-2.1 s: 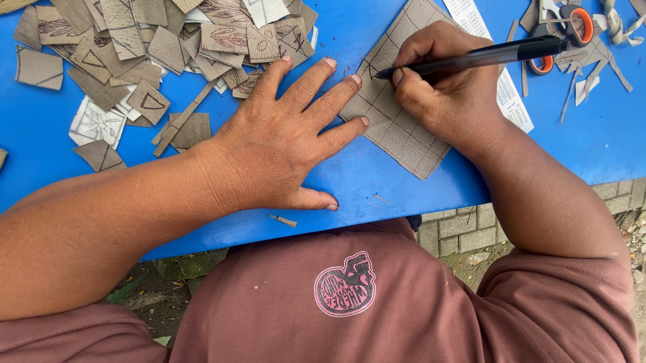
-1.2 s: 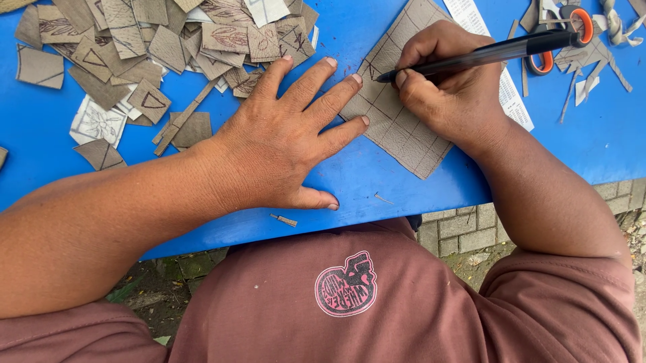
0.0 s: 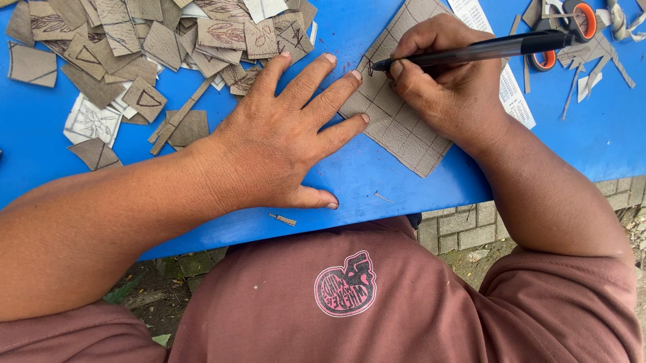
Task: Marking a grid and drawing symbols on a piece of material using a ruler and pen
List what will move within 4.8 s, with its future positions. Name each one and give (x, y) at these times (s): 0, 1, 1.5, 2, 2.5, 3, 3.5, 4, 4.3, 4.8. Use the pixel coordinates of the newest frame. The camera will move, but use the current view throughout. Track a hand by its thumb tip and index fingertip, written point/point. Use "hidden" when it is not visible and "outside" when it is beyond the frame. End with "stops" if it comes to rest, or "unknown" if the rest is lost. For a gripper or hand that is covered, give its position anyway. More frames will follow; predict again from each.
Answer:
black ballpoint pen: (471, 52) (481, 49) (498, 59) (478, 86) (464, 93) (471, 89) (467, 89) (466, 88) (471, 86) (466, 94)
grey leather sheet with drawn grid: (416, 86) (419, 84) (398, 56) (415, 69) (415, 74) stops
left hand: (331, 205)/(365, 118) (331, 218)/(360, 127) (334, 222)/(361, 127) (333, 222)/(361, 132) (336, 219)/(357, 131) (335, 217)/(358, 129) stops
right hand: (392, 59)/(399, 60) (412, 42)/(416, 27) (401, 91)/(410, 79) (388, 96)/(400, 94) (381, 96)/(393, 92) (382, 98)/(394, 96) (382, 94)/(394, 90) (383, 93)/(392, 93) (383, 93)/(395, 94) (379, 100)/(389, 98)

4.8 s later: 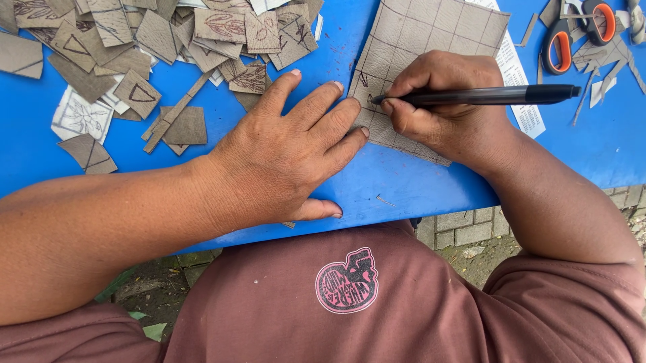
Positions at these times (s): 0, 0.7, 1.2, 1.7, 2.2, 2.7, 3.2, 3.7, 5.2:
black ballpoint pen: (477, 97) (479, 95) (484, 71) (483, 83) (487, 77) (475, 145) (517, 117) (475, 114) (468, 111)
grey leather sheet with drawn grid: (425, 75) (424, 74) (412, 91) (415, 90) (415, 89) (394, 93) (357, 131) stops
left hand: (333, 217)/(362, 130) (331, 216)/(361, 130) (334, 219)/(360, 123) (332, 219)/(361, 122) (333, 218)/(361, 122) (344, 176)/(350, 86) (339, 217)/(358, 129) (332, 215)/(362, 119) (332, 213)/(361, 117)
right hand: (384, 100)/(394, 98) (387, 97)/(399, 91) (405, 56)/(416, 42) (387, 91)/(396, 85) (391, 81)/(402, 84) (404, 100)/(421, 81) (423, 87)/(439, 72) (387, 97)/(400, 88) (382, 99)/(393, 93)

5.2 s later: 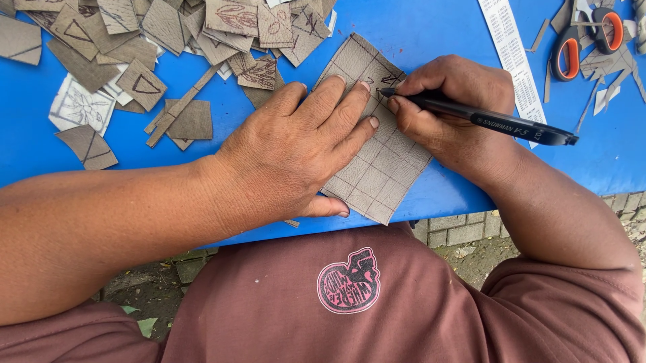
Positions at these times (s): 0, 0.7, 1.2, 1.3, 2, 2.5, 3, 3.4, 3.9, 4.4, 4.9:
black ballpoint pen: (479, 115) (482, 113) (500, 96) (490, 100) (474, 130) (506, 114) (493, 109) stops
grey leather sheet with drawn grid: (367, 128) (368, 128) (354, 125) (358, 131) (391, 54) (389, 46) stops
left hand: (336, 213)/(371, 118) (337, 214)/(370, 118) (346, 239)/(378, 144) (341, 250)/(381, 167) (343, 96)/(338, 101) (342, 191)/(354, 116) (339, 193)/(351, 116) stops
right hand: (392, 100)/(404, 94) (395, 98)/(406, 93) (411, 78)/(439, 52) (407, 79)/(440, 52) (404, 89)/(446, 68) (398, 114)/(412, 106) (399, 105)/(406, 103) (397, 104)/(404, 102) (399, 112)/(405, 113) (399, 102)/(405, 104) (400, 104)/(405, 106)

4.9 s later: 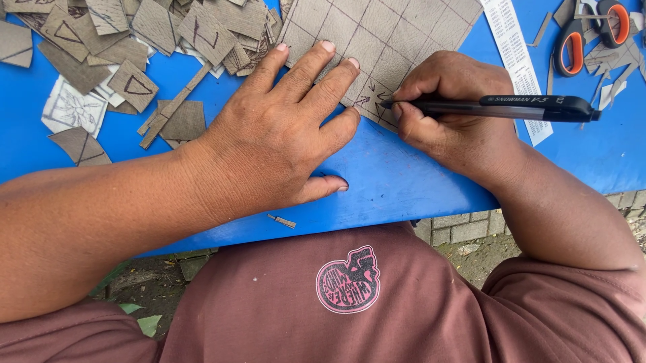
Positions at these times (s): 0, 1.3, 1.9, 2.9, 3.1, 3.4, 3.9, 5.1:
black ballpoint pen: (489, 108) (488, 107) (454, 95) (503, 87) (502, 95) (487, 95) (612, 93) (522, 101)
grey leather sheet with drawn grid: (383, 46) (383, 46) (371, 48) (357, 78) (350, 72) (350, 72) (399, 85) (423, 48)
left hand: (331, 189)/(346, 114) (334, 192)/(346, 115) (332, 190)/(348, 113) (344, 183)/(349, 97) (349, 164)/(348, 86) (339, 145)/(343, 87) (337, 102)/outside (334, 111)/(336, 84)
right hand: (396, 101)/(401, 103) (392, 102)/(399, 103) (399, 62)/(439, 15) (439, 48)/(470, 23) (425, 77)/(453, 32) (416, 80)/(445, 37) (502, 58)/(556, 7) (447, 47)/(491, 47)

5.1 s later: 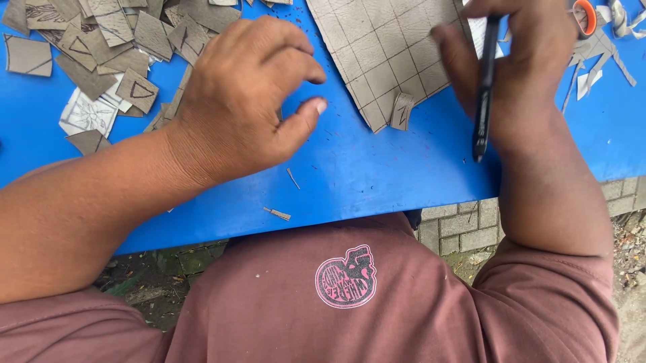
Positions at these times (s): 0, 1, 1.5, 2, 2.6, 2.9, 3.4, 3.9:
black ballpoint pen: (486, 86) (444, 107) (435, 123) (498, 84) (443, 72) (435, 69) (426, 86) (426, 82)
grey leather sheet with drawn grid: (394, 45) (407, 55) (395, 84) (397, 79) stops
left hand: (318, 104)/(317, 79) (334, 189)/(354, 113) (342, 190)/(350, 122) (335, 188)/(347, 99) (332, 190)/(343, 97) stops
right hand: (416, 44)/(451, 40) (411, 89)/(404, 91) (399, 109)/(393, 114) (407, 89)/(397, 71) (362, 68)/(377, 59) (359, 71)/(371, 65) (350, 90)/(358, 84) (351, 81)/(363, 76)

